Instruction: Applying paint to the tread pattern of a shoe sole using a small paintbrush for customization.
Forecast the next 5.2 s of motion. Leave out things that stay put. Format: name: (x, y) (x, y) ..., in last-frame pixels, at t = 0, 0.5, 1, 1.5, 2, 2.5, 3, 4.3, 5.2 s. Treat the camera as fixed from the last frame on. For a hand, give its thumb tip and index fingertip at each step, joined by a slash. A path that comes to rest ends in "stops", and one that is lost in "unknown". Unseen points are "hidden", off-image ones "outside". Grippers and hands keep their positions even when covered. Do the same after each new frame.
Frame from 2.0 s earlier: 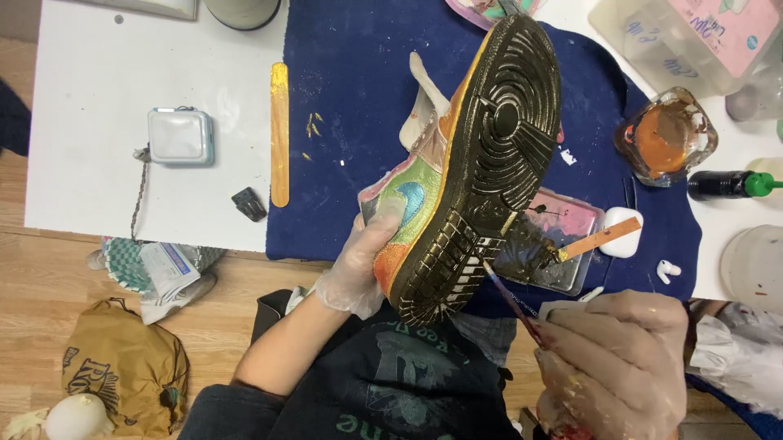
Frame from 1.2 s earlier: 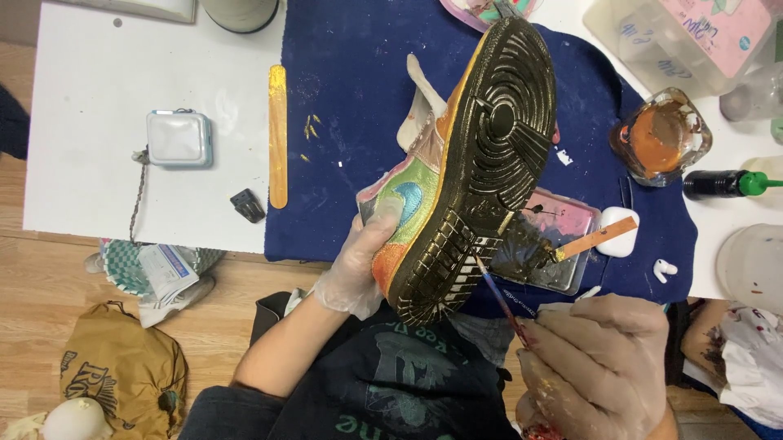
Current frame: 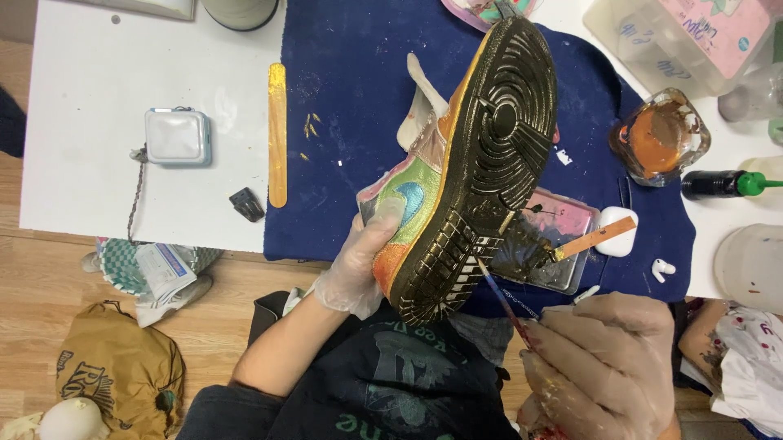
thin blue paintbrush with red stains: (529, 343) (539, 334) (540, 334) (544, 341) (537, 335) (568, 351) (627, 258) (609, 316) (564, 321)
left hand: (398, 203)/(425, 174) (401, 205)/(431, 178) (399, 204)/(433, 176) (399, 203)/(428, 169) (402, 203)/(431, 176) (404, 215)/(431, 178) (413, 199)/(439, 162) (407, 201)/(434, 177) (402, 203)/(427, 174)
right hand: (515, 400)/(532, 353) (535, 388)/(537, 347) (548, 388)/(535, 345) (550, 332)/(539, 348) (552, 372)/(535, 355) (550, 316)/(579, 305) (657, 258)/(625, 249) (541, 306)/(606, 330) (568, 308)/(570, 301)

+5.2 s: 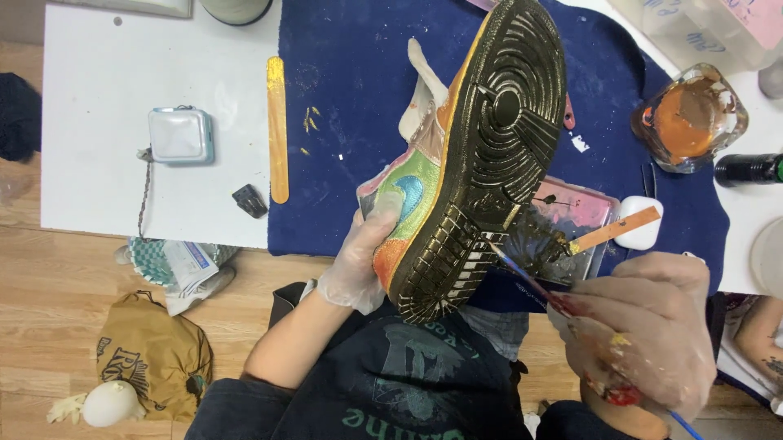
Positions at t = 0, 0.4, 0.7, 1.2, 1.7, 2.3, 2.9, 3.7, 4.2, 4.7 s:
thin blue paintbrush with red stains: (575, 320) (560, 324) (570, 321) (580, 316) (574, 318) (564, 320) (644, 309) (620, 255) (601, 246) (616, 250)
right hand: (580, 307)/(583, 299) (585, 289)/(581, 333) (577, 302)/(579, 326) (612, 280)/(594, 304) (609, 291)/(595, 300) (572, 305)/(618, 286) (715, 327)/(664, 336) (648, 257)/(611, 253) (633, 249)/(594, 239) (652, 252)/(613, 244)

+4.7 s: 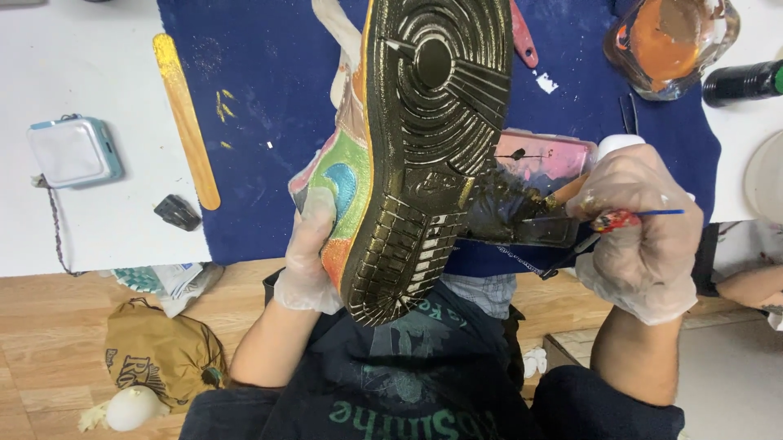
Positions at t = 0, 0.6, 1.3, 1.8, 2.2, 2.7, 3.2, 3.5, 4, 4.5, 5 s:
thin blue paintbrush with red stains: (585, 218) (630, 279) (526, 315) (520, 321) (507, 325) (504, 324) (503, 324) (500, 325) (496, 324) (501, 318) (530, 315)
right hand: (624, 219)/(582, 208) (566, 244)/(642, 291) (538, 364)/(533, 321) (505, 368)/(523, 322) (492, 391)/(510, 337) (492, 393)/(513, 341) (489, 394)/(507, 337) (483, 376)/(508, 341) (485, 388)/(495, 334) (486, 388)/(499, 326) (527, 323)/(524, 324)

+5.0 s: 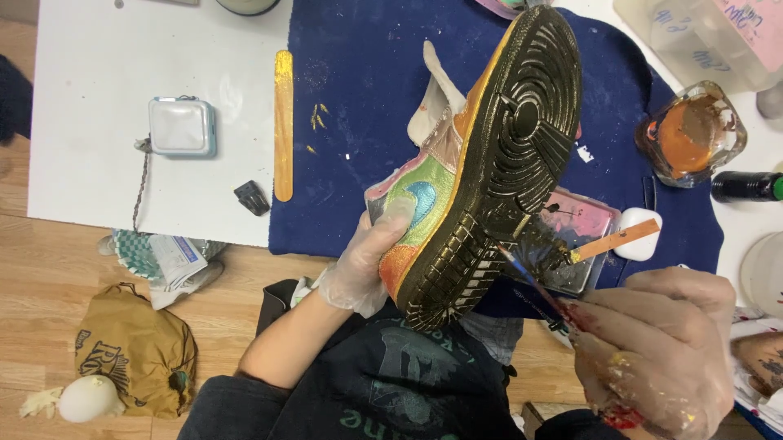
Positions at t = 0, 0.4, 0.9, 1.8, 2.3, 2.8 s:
thin blue paintbrush with red stains: (577, 332) (638, 302) (614, 264) (613, 261) (672, 312) (628, 293)
left hand: (410, 201)/(440, 176) (409, 211)/(433, 165) (408, 204)/(424, 165) (412, 199)/(429, 162) (413, 202)/(444, 167) (411, 202)/(439, 170)
right hand: (577, 337)/(568, 342) (659, 345)/(672, 306) (651, 264)/(625, 258) (639, 265)/(609, 253) (663, 316)/(653, 303) (709, 323)/(628, 301)

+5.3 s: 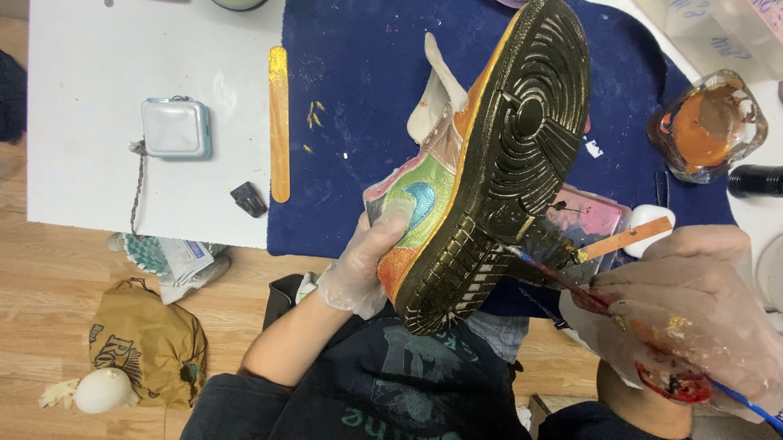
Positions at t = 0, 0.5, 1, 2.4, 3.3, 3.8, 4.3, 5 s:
right hand: (676, 287)/(696, 292) (639, 294)/(649, 304) (651, 292)/(646, 286) (639, 287)/(624, 287) (663, 274)/(659, 293) (705, 270)/(739, 250) (632, 274)/(644, 292) (647, 268)/(646, 265)

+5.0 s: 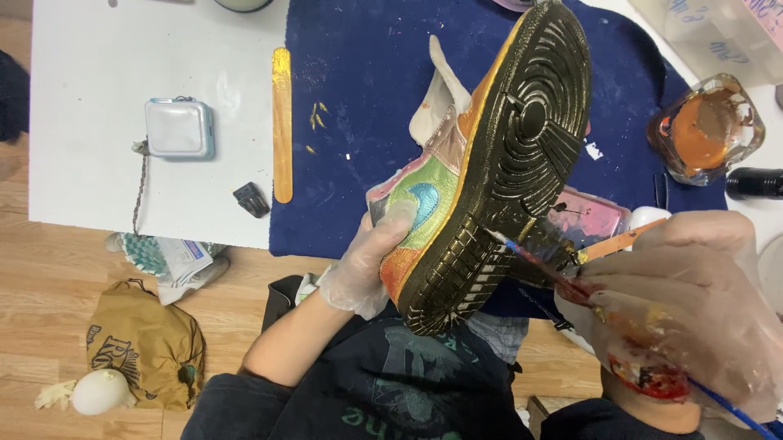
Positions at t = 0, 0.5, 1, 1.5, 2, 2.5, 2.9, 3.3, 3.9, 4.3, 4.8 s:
multicolored sneaker with dark sole: (481, 174) (481, 173) (481, 173) (483, 173) (482, 172) (476, 194) (486, 186) (493, 182) (490, 180) (507, 184) (502, 187)
thin blue paintbrush with red stains: (614, 315) (621, 318) (615, 317) (625, 319) (623, 323) (725, 343) (707, 330) (650, 314) (651, 308) (643, 296) (638, 282)
left hand: (412, 206)/(444, 174) (412, 207)/(441, 170) (414, 209)/(445, 176) (413, 206)/(444, 177) (412, 206)/(444, 175) (400, 202)/(423, 113) (417, 202)/(450, 144) (426, 204)/(452, 170) (419, 204)/(432, 169) (460, 201)/(453, 177) (434, 188)/(457, 178)
right hand: (648, 268)/(646, 265) (646, 263)/(646, 276) (640, 276)/(656, 277) (653, 258)/(649, 273) (660, 279)/(630, 278) outside/(724, 334) (763, 362)/(745, 338) (679, 334)/(678, 317) (688, 325)/(655, 299) (667, 301)/(640, 294) (668, 296)/(632, 286)

